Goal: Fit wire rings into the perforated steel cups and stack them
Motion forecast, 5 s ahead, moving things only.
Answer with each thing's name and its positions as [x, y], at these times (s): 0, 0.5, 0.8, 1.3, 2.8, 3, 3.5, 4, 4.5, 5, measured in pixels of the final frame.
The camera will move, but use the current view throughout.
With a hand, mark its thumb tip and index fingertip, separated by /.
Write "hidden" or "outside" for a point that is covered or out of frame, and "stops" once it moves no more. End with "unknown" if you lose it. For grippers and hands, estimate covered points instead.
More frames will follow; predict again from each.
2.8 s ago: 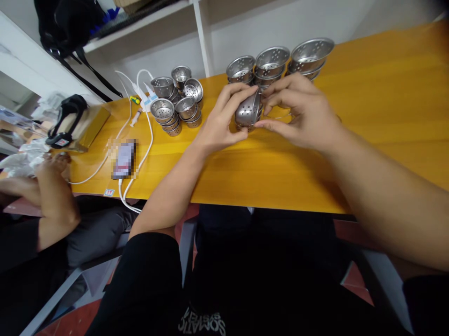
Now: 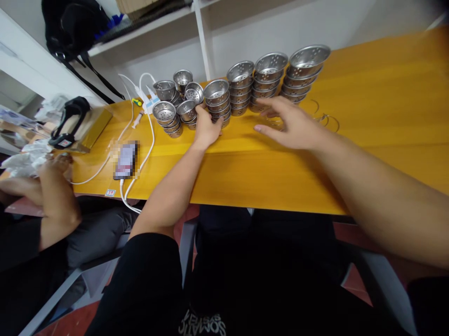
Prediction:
perforated steel cup: [217, 92] [212, 81] stops
stack of perforated steel cups: [220, 109] [215, 99] stops
perforated steel cup: [187, 110] [187, 110] [188, 105] [191, 95] [249, 123] [249, 124] [248, 124] [245, 130] stops
perforated steel cup: hidden hidden hidden hidden [194, 114] [194, 114] [194, 114] [194, 114] [194, 110] [194, 105]
left hand: [220, 118]/[209, 104] [222, 115]/[218, 113] [207, 103]/[204, 97] [198, 102]/[194, 103] [242, 136]/[257, 110] [241, 137]/[255, 111] [246, 140]/[253, 107] [246, 144]/[247, 115] [211, 117]/[205, 104] [202, 112]/[200, 112]
right hand: [256, 130]/[252, 99] [255, 131]/[251, 106] [255, 132]/[250, 111] [255, 131]/[250, 116] [249, 134]/[256, 132] [249, 135]/[254, 133] [247, 132]/[255, 131] [260, 119]/[270, 116] [278, 127]/[287, 124] [272, 125]/[280, 124]

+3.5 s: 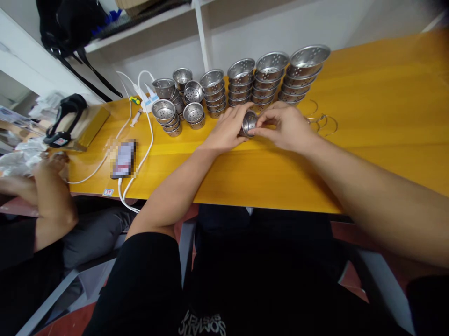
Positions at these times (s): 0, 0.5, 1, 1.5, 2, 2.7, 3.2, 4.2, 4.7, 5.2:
perforated steel cup: [249, 123] [245, 130] stops
perforated steel cup: [194, 113] [194, 113] [194, 108] [194, 104] [243, 114] [249, 117] [250, 119] [242, 115] [244, 123] [243, 124]
perforated steel cup: hidden hidden hidden hidden [200, 117] [200, 117] [200, 117] [200, 117] [200, 117] [211, 107]
left hand: [246, 139]/[253, 106] [245, 143]/[247, 114] [210, 115]/[205, 103] [201, 111]/[200, 110] [250, 128]/[242, 113] [255, 136]/[252, 99] [255, 136]/[256, 103] [245, 124]/[236, 97] [247, 135]/[241, 107] [225, 108]/[219, 101]
right hand: [247, 131]/[255, 130] [261, 118]/[270, 115] [277, 127]/[286, 124] [272, 125]/[280, 123] [254, 130]/[246, 111] [249, 140]/[239, 121] [251, 133]/[247, 118] [264, 130]/[270, 120] [253, 131]/[248, 127] [253, 135]/[248, 111]

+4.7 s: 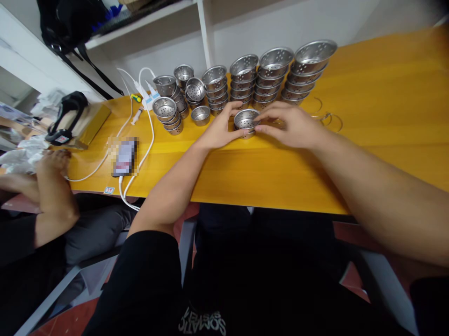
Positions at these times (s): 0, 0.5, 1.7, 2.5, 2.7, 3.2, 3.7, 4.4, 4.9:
perforated steel cup: [201, 115] [212, 105] [247, 112] [250, 113] [250, 115] [236, 102] [244, 111] stops
left hand: [249, 133]/[243, 105] [226, 105]/[221, 98] [254, 130]/[250, 91] [250, 129]/[262, 96] [251, 128]/[265, 98] [241, 113]/[233, 86] [244, 121]/[242, 95] [245, 121]/[237, 94] [184, 103]/[151, 82]
right hand: [255, 129]/[250, 125] [255, 133]/[250, 109] [255, 123]/[247, 112] [252, 125]/[248, 112] [250, 126]/[250, 119] [270, 121]/[276, 116] [258, 127]/[251, 107] [252, 133]/[245, 108] [256, 133]/[254, 100]

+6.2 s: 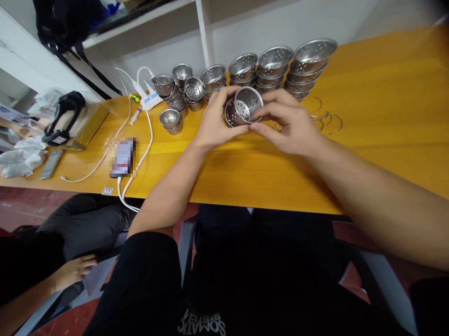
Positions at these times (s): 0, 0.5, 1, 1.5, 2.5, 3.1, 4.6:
perforated steel cup: [248, 104] [249, 110] [248, 111] [248, 110] [226, 93] [241, 99] [250, 103]
perforated steel cup: [231, 113] [236, 122] [233, 120] [226, 116] [213, 107] [220, 110] [225, 118]
left hand: [256, 125]/[245, 86] [258, 129]/[258, 91] [254, 127]/[258, 89] [251, 126]/[261, 89] [233, 106]/[222, 86] [239, 115]/[229, 83] [241, 123]/[242, 99]
right hand: [252, 133]/[242, 114] [256, 125]/[240, 110] [258, 121]/[260, 121] [255, 125]/[257, 122] [265, 130]/[276, 121] [255, 123]/[253, 84] [264, 113]/[250, 102]

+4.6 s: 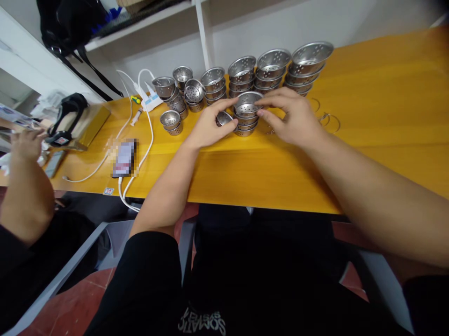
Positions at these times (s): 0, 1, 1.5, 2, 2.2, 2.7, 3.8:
perforated steel cup: [248, 105] [253, 97] [253, 97] [253, 97] [253, 97] [253, 97] [242, 108]
perforated steel cup: [224, 119] [240, 114] [239, 114] [243, 116] [245, 116] [228, 97] [244, 92]
left hand: [240, 124]/[240, 100] [255, 131]/[248, 94] [251, 130]/[251, 95] [248, 129]/[255, 95] [248, 127]/[257, 94] [238, 113]/[221, 74] [243, 108]/[236, 75]
right hand: [262, 114]/[248, 103] [243, 138]/[230, 115] [246, 135]/[240, 125] [248, 127]/[255, 124] [250, 129]/[260, 124] [266, 118]/[277, 112] [251, 128]/[260, 79]

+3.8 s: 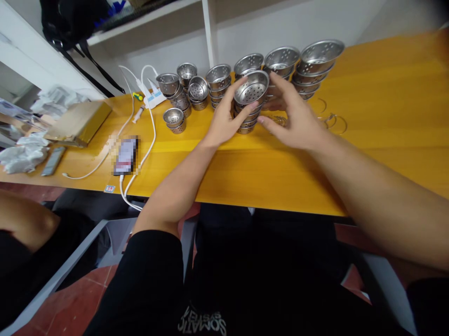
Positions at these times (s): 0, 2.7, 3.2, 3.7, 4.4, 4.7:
perforated steel cup: [246, 130] hidden [326, 89] [324, 89] [320, 89] [320, 89]
perforated steel cup: [248, 122] hidden [336, 78] [334, 79] [329, 80] [329, 80]
perforated steel cup: [249, 114] hidden [346, 68] [343, 68] [339, 68] [339, 68]
perforated steel cup: [250, 105] hidden [357, 55] [354, 54] [349, 54] [349, 54]
perforated steel cup: [251, 90] hidden [370, 39] [367, 38] [361, 36] [361, 36]
left hand: [249, 106]/[243, 72] [229, 97]/[217, 78] [222, 112]/[218, 106] [226, 115]/[224, 107] [236, 119]/[237, 109] [249, 129]/[248, 115]

